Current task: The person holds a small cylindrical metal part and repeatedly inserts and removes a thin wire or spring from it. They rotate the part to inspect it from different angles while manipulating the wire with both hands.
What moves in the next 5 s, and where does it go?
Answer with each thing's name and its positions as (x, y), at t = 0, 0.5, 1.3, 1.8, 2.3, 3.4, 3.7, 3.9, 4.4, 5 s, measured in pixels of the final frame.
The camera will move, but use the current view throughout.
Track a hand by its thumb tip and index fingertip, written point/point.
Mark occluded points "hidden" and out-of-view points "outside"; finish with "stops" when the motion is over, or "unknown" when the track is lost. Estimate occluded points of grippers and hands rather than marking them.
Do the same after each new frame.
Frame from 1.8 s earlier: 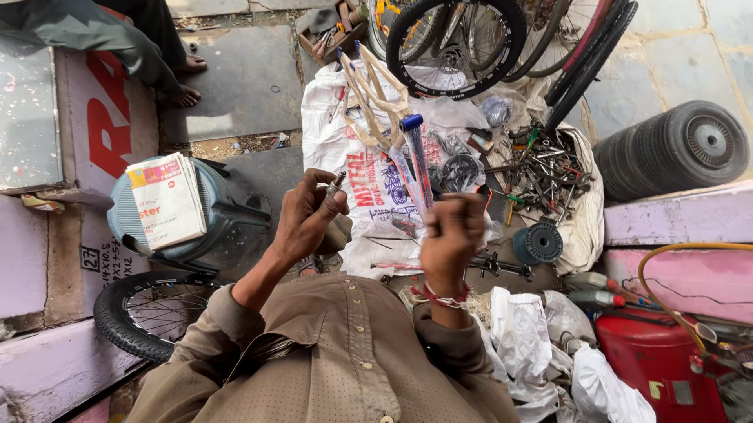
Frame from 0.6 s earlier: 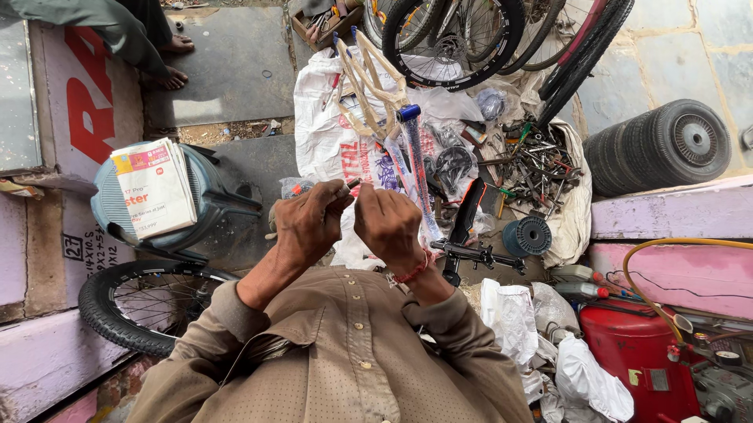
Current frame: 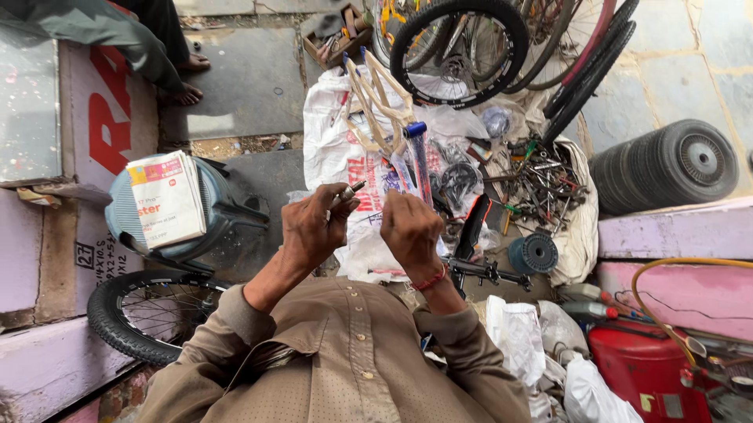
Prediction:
small cylindrical metal part: (351, 192) (319, 151) (335, 176) (323, 181) (322, 172) (346, 189) (348, 198) (348, 191) (348, 194) (332, 185)
thin dark wire: hidden (403, 231) (394, 206) (394, 218) (393, 224) (367, 193) (359, 198) (377, 202) (376, 211) (384, 184)
olive cloth rag: hidden (331, 212) (331, 221) (315, 228) (322, 222) (340, 228) (341, 228) (339, 222) (335, 221) (331, 220)
left hand: (356, 200)/(344, 189) (315, 153)/(325, 166) (338, 183)/(335, 187) (330, 186)/(325, 184) (316, 176)/(323, 184) (350, 198)/(342, 183) (349, 202)/(340, 193) (347, 196)/(339, 187) (344, 196)/(339, 189) (338, 194)/(327, 181)
right hand: (387, 195)/(389, 191) (416, 185)/(414, 186) (406, 199)/(405, 195) (409, 207)/(411, 207) (469, 211)/(470, 211) (371, 199)/(372, 201) (363, 197)/(362, 200) (383, 202)/(380, 206) (383, 210)/(382, 214) (387, 187)/(385, 191)

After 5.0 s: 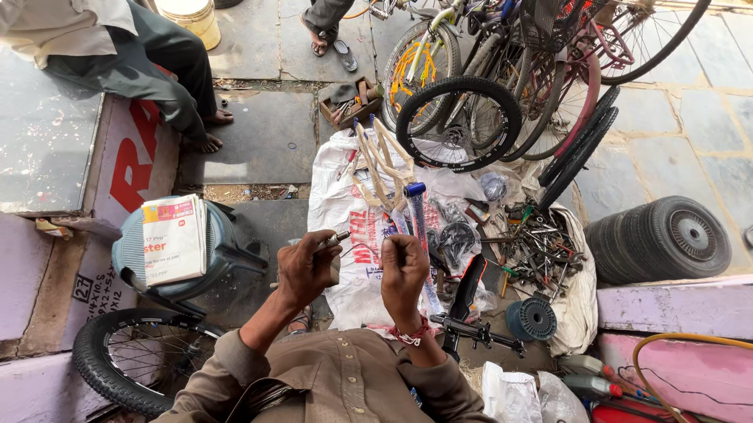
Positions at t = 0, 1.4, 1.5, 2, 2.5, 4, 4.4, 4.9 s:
small cylindrical metal part: (335, 239) (290, 235) (279, 230) (243, 166) hidden outside outside outside
thin dark wire: (384, 241) (370, 271) (363, 273) (313, 222) (358, 200) hidden outside outside
olive cloth rag: (332, 271) (302, 259) (293, 257) (253, 230) (303, 236) (301, 21) outside outside
left hand: (341, 247)/(331, 234) (297, 238)/(288, 230) (287, 233)/(279, 224) (237, 163)/(247, 174) (304, 185)/(309, 198) outside outside outside
right hand: (386, 243)/(385, 247) (459, 249)/(457, 249) (455, 248)/(452, 248) (447, 227)/(450, 221) (487, 214)/(474, 216) (439, 34)/(434, 35) outside outside

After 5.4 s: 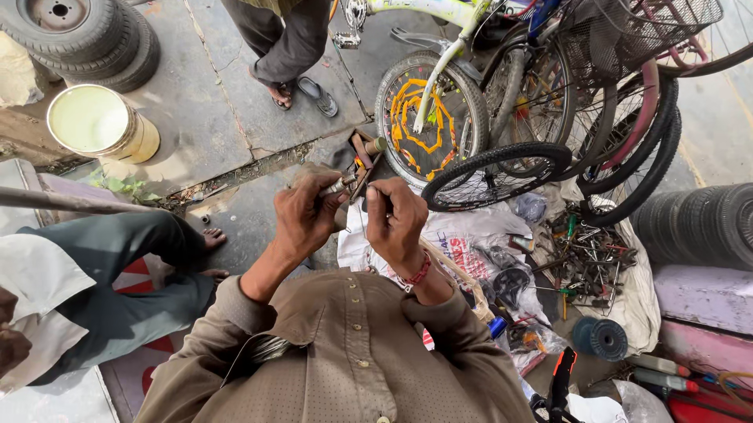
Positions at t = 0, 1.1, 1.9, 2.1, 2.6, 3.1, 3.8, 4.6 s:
small cylindrical metal part: (337, 186) (313, 171) (332, 157) (329, 146) (372, 151) (348, 166) (346, 180) (348, 179)
thin dark wire: (362, 217) (369, 235) (397, 225) (382, 214) (377, 221) (371, 229) (374, 176) (358, 185)
olive cloth rag: hidden (316, 232) (336, 209) (344, 199) (358, 216) (344, 218) hidden hidden
left hand: (344, 190)/(337, 175) (321, 170)/(321, 167) (324, 141)/(333, 152) (325, 132)/(337, 150) (368, 153)/(378, 174) (350, 166)/(359, 174) (355, 189)/(344, 177) (349, 186)/(343, 174)
right hand: (373, 185)/(374, 190) (376, 187)/(374, 194) (426, 179)/(428, 178) (431, 174)/(433, 174) (473, 183)/(468, 179) (425, 182)/(421, 183) (382, 182)/(383, 174) (371, 185)/(372, 181)

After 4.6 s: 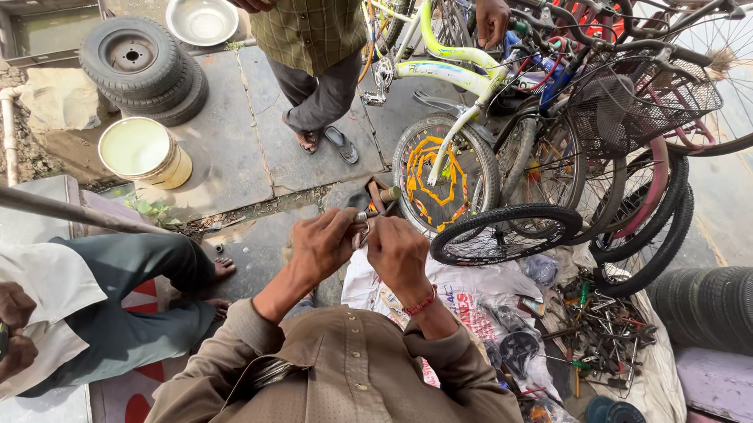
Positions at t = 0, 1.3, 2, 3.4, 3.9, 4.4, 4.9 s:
small cylindrical metal part: (359, 217) (344, 165) (330, 183) (345, 192) (350, 178) (357, 186) (334, 164)
thin dark wire: (368, 223) (365, 178) (364, 193) hidden (376, 259) (385, 209) (398, 188)
left hand: (359, 223)/(355, 212) (348, 175)/(342, 164) (330, 188)/(324, 177) (341, 179)/(345, 199) (357, 185)/(350, 178) (358, 193)/(352, 181) (343, 176)/(336, 168)
right hand: (380, 225)/(381, 221) (378, 172)/(380, 173) (372, 197)/(375, 199) (482, 171)/(473, 179) (401, 207)/(401, 203) (396, 203)/(397, 198) (413, 182)/(405, 188)

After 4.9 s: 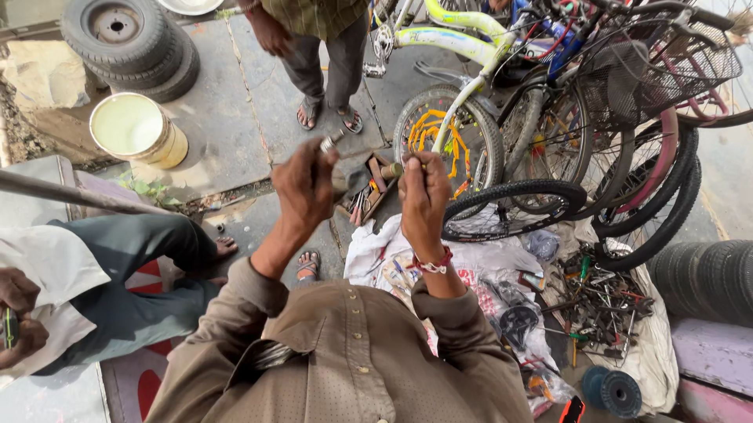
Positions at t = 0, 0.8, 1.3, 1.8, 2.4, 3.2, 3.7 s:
small cylindrical metal part: (329, 142) (354, 179) (383, 180) (393, 184) (383, 180) (376, 181) (377, 185)
thin dark wire: (398, 167) (391, 214) (415, 216) (420, 198) (407, 184) (401, 205) (398, 204)
left hand: (339, 155)/(331, 147) (358, 184)/(354, 174) (387, 190)/(383, 174) (395, 194)/(394, 176) (383, 186)/(384, 168) (373, 189)/(376, 174) (373, 192)/(376, 176)
right hand: (413, 161)/(405, 167) (399, 212)/(399, 209) (429, 216)/(429, 215) (428, 197)/(430, 200) (413, 187)/(413, 191) (410, 203)/(403, 211) (407, 203)/(404, 207)

